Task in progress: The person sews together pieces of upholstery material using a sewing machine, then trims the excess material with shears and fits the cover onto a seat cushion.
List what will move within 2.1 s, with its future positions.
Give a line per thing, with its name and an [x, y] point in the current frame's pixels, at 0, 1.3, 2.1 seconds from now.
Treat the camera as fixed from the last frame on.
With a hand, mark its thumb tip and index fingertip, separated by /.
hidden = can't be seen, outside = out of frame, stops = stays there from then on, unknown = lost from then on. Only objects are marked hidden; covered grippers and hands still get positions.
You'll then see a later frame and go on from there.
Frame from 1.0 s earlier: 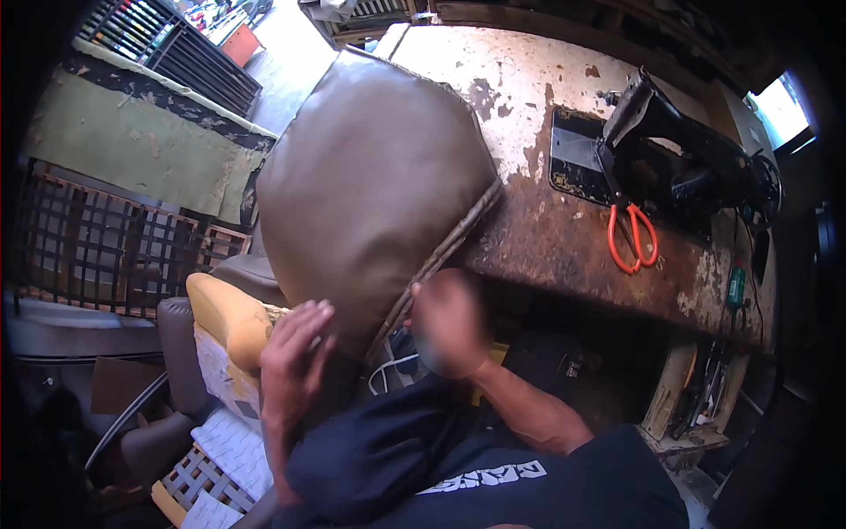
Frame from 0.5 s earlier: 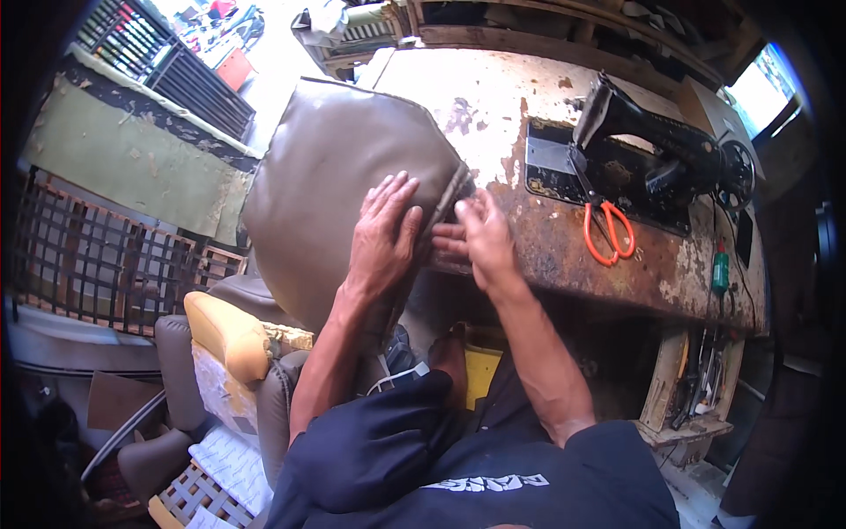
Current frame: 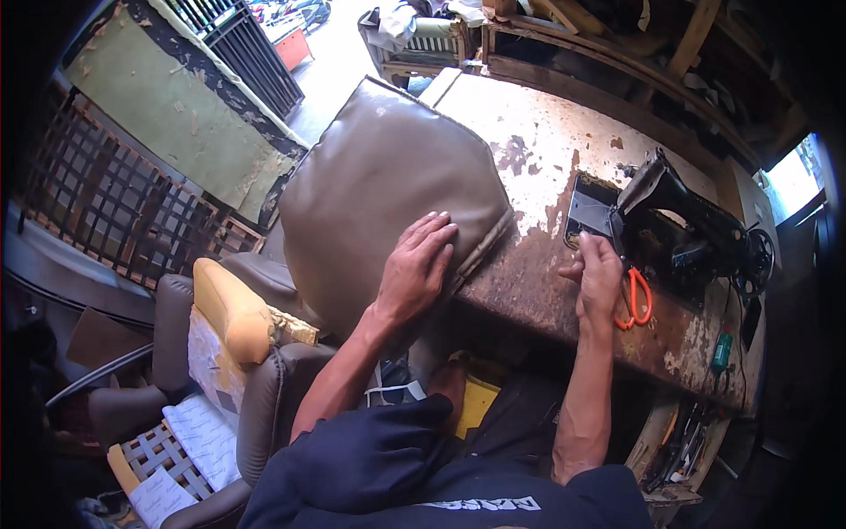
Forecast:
brown leather seat cushion: [386, 198] [348, 201] [453, 238]
left hand: [451, 249]/[455, 227] [182, 189]/[203, 169] [420, 191]/[407, 166]
right hand: [582, 233]/[577, 238] [672, 193]/[717, 58] [574, 219]/[586, 232]

